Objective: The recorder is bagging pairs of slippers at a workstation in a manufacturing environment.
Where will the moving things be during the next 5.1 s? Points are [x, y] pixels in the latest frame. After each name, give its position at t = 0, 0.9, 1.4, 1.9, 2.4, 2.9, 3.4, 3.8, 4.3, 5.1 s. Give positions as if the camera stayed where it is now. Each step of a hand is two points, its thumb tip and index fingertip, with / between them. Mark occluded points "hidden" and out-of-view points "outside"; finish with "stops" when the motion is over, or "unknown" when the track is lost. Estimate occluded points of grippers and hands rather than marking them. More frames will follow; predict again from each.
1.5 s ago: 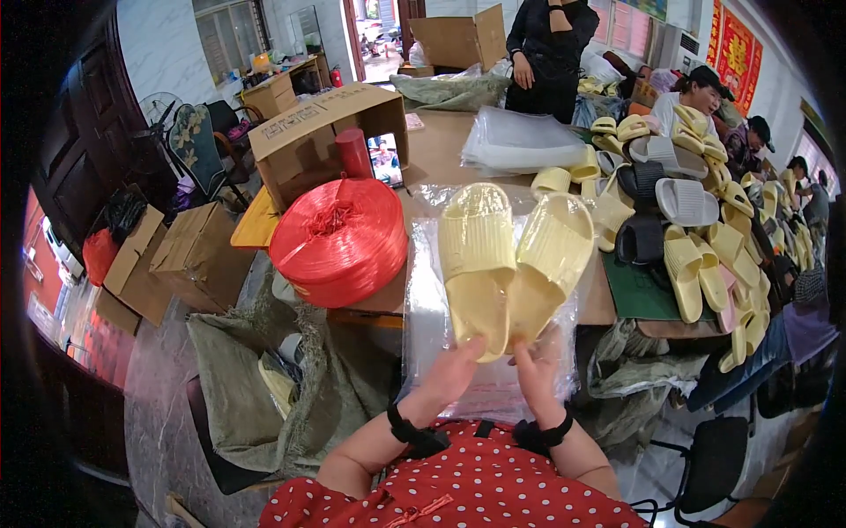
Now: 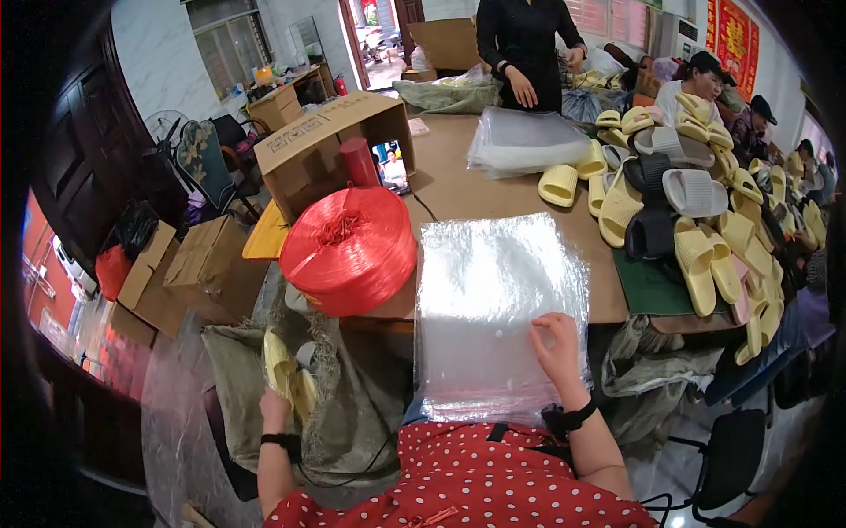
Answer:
green woven sack: [301, 393] [301, 393] [291, 381] [294, 375] [298, 378] [291, 386] [299, 378] [302, 390] stops
left hand: [281, 398]/[271, 391] [312, 396]/[282, 387] [354, 354]/[341, 346] [283, 324]/[296, 322] [296, 356]/[305, 356] [306, 372]/[316, 369] [308, 348]/[320, 348] [324, 409]/[332, 402] [473, 379]/[473, 340] [482, 351]/[478, 313]
right hand: [535, 333]/[539, 325] [536, 331]/[538, 323] [535, 334]/[537, 327] [542, 334]/[544, 328] [539, 333]/[540, 328] [534, 334]/[535, 328] [541, 334]/[543, 328] [531, 337]/[534, 330] [653, 281]/[664, 269] [709, 271]/[714, 271]

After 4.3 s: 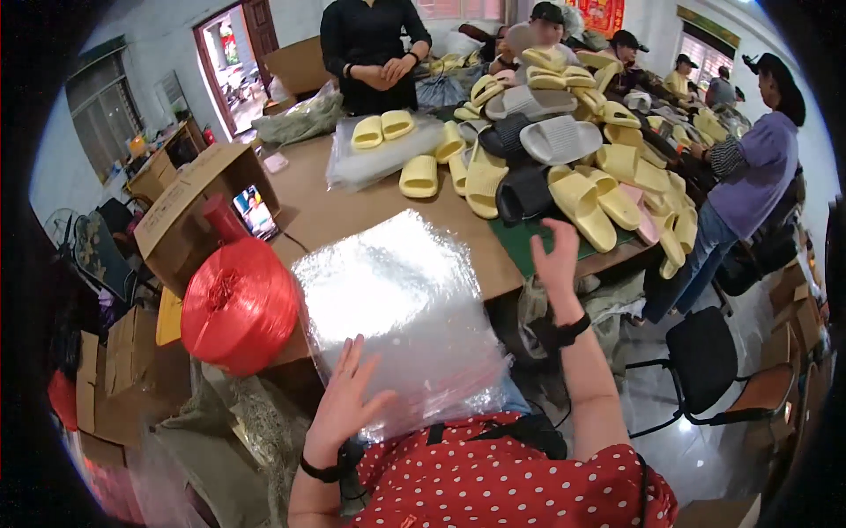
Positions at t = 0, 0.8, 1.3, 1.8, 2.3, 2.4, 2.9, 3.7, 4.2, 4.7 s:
pair of yellow slippers: [594, 205] [596, 208] [456, 253] [410, 294] [436, 261] [451, 267] [514, 286] [480, 312] [472, 318] [427, 367]
clear plastic bag: [397, 317] [397, 317] [397, 317] [397, 317] [390, 323] [390, 318] [383, 294] [372, 280] stops
left hand: [388, 393]/[373, 356] [392, 361]/[374, 327] [392, 358]/[375, 325] [396, 358]/[378, 325] [397, 356]/[377, 319] [397, 346]/[375, 306] [393, 366]/[382, 325] [385, 339]/[385, 318] [383, 334]/[381, 316] [368, 309]/[371, 300]
right hand: [538, 238]/[547, 223] [601, 208]/[607, 206] [477, 247]/[483, 236] [410, 297]/[423, 284] [448, 262]/[459, 268] [465, 267]/[472, 271] [531, 288]/[531, 283] [496, 314]/[498, 305] [491, 319]/[493, 309] [451, 372]/[460, 365]

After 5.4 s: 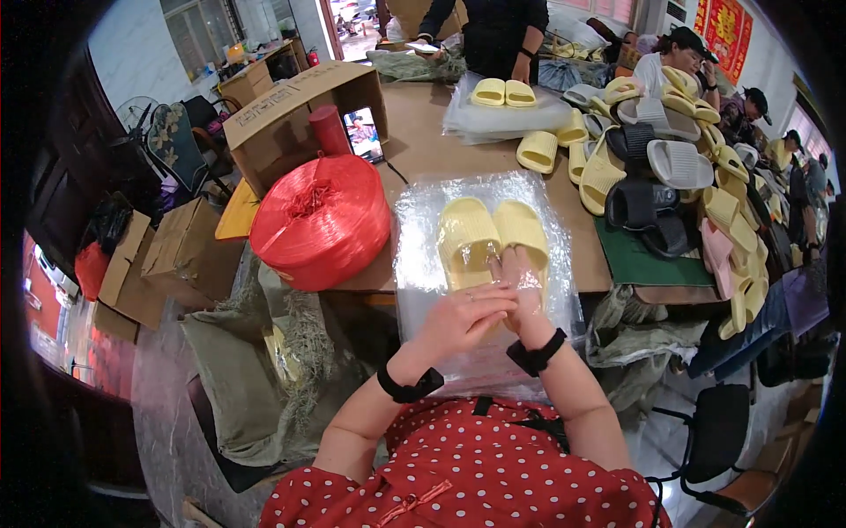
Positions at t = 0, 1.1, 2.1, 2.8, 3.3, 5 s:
left hand: [499, 316]/[512, 306] [428, 324]/[422, 285] [432, 328]/[441, 312] [429, 325]/[426, 315] [431, 317]/[429, 312] [471, 290]/[464, 261]
right hand: [500, 272]/[502, 266] [556, 294]/[564, 281] [554, 336]/[543, 295] [544, 325]/[540, 302] [556, 302]/[553, 300] [509, 278]/[530, 250]

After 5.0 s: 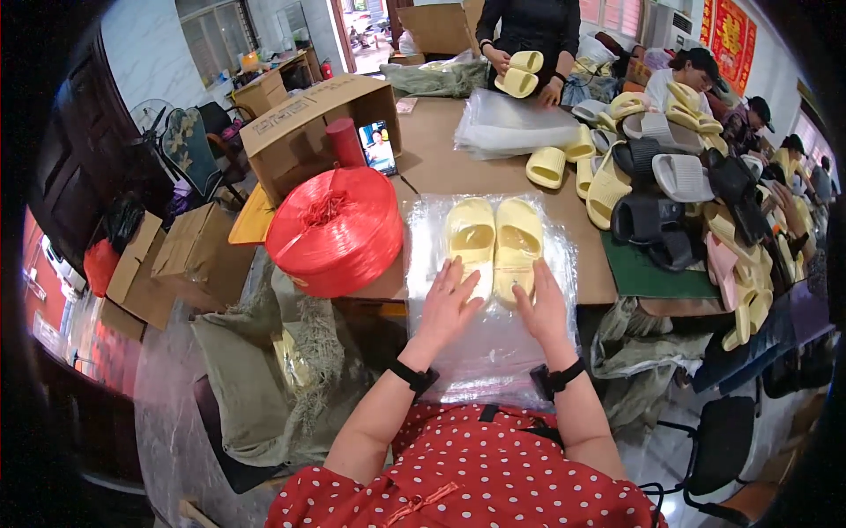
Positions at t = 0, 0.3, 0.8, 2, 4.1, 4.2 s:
pair of yellow slippers: [494, 248] [494, 248] [494, 248] [452, 254] [280, 368] [280, 368]
clear plastic bag: [492, 251] [492, 252] [492, 250] [454, 252] [280, 368] [280, 368]
black slipper: [645, 219] [645, 219] [645, 219] [645, 219] [620, 202] [617, 193]
black slipper: [670, 248] [670, 248] [670, 248] [670, 248] [622, 247] [621, 245]
left hand: [479, 301]/[473, 273] [461, 287]/[441, 266] [466, 281]/[446, 266] [435, 337]/[421, 302] [472, 320]/[465, 286] [472, 320]/[466, 286]
right hand: [515, 290]/[537, 263] [519, 288]/[538, 264] [518, 289]/[537, 264] [494, 332]/[509, 296] [625, 201]/[637, 197] [625, 194]/[634, 192]

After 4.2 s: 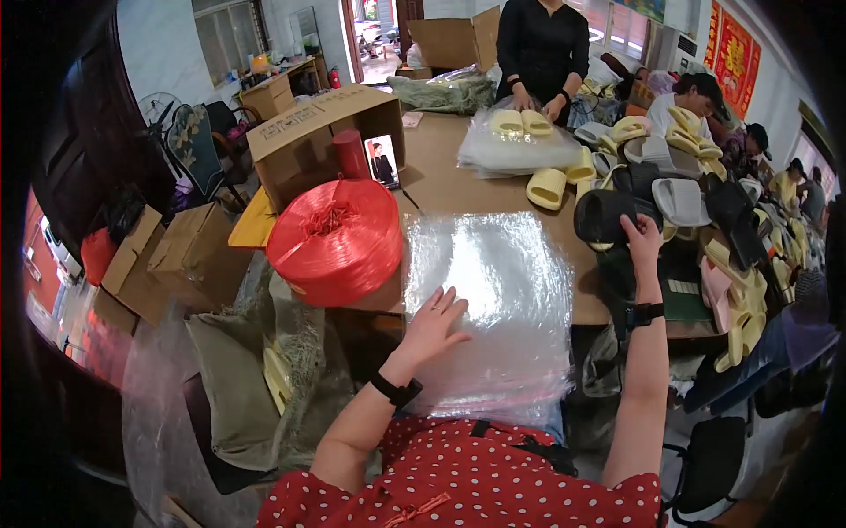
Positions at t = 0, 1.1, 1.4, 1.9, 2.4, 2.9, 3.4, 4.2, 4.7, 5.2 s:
black slipper: [616, 216] [527, 294] [540, 316] [549, 222] [549, 205] [540, 239] [560, 251] [573, 260] [578, 281] [588, 318]
black slipper: [617, 268] [514, 279] [523, 292] [511, 283] [511, 283] [511, 283] [511, 283] [525, 283] [536, 296] [559, 337]
clear plastic bag: [486, 310] [486, 310] [486, 310] [486, 310] [486, 310] [486, 310] [486, 310] [478, 306] [480, 295] [478, 282]
left hand: [469, 336]/[463, 302] [469, 308]/[456, 301] [468, 309]/[457, 299] [470, 314]/[458, 298] [470, 316]/[457, 299] [469, 316]/[457, 300] [471, 317]/[458, 298] [465, 317]/[456, 293] [471, 308]/[460, 280] [480, 341]/[480, 308]
right hand: [623, 218]/[632, 216] [532, 296]/[529, 280] [530, 328]/[523, 310] [555, 212]/[551, 209] [545, 190]/[546, 194] [506, 242]/[520, 240] [560, 227]/[558, 235] [553, 274]/[565, 278] [560, 292]/[571, 296] [581, 334]/[585, 328]

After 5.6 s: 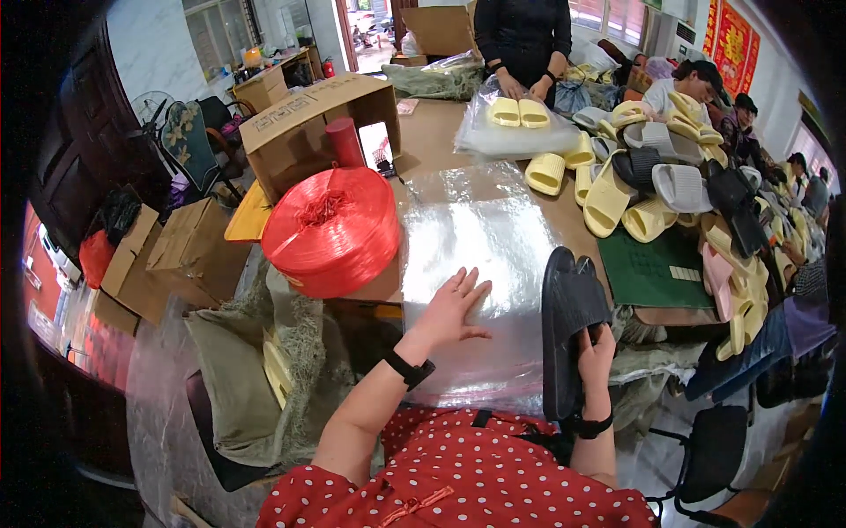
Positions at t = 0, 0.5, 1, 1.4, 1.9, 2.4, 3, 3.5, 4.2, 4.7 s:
black slipper: [591, 306] [588, 309] [575, 312] [564, 327] [550, 311] [523, 260] [523, 271] [525, 271] [517, 259] [516, 255]
black slipper: [562, 329] [557, 330] [545, 344] [514, 359] [507, 364] [467, 258] [465, 272] [470, 272] [463, 252] [463, 251]
clear plastic bag: [478, 256] [477, 256] [478, 251] [483, 246] [485, 255] [490, 271] [489, 284] [491, 278] [489, 259] [488, 255]
left hand: [490, 333]/[488, 285] [479, 325]/[481, 292] [475, 284]/[479, 280] [471, 287]/[481, 274] [494, 315]/[505, 292] [494, 350]/[514, 322] [436, 306]/[423, 286] [454, 319]/[446, 309] [428, 302]/[428, 296] [423, 304]/[425, 303]
right hand: [584, 326]/[587, 320] [581, 327]/[582, 320] [567, 350]/[571, 330] [538, 356]/[552, 354] [526, 343]/[541, 342] [490, 257]/[501, 257] [509, 363]/[513, 331] [564, 314]/[575, 303] [548, 309]/[547, 304] [553, 313]/[551, 307]

